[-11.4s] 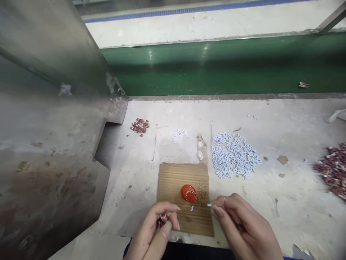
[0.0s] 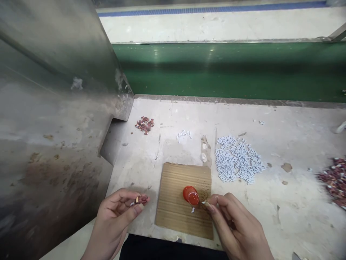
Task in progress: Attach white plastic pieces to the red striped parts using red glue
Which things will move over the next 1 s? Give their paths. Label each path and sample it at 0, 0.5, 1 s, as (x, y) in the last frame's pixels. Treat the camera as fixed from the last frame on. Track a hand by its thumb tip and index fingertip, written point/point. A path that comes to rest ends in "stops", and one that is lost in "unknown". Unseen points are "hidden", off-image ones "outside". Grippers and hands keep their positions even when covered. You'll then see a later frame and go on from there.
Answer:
red striped part: (141, 200) outside (168, 228)
small white plastic piece: (205, 204) (208, 209) (212, 215)
left hand: (141, 202)/(137, 199) outside/(197, 255) (177, 236)/(170, 223)

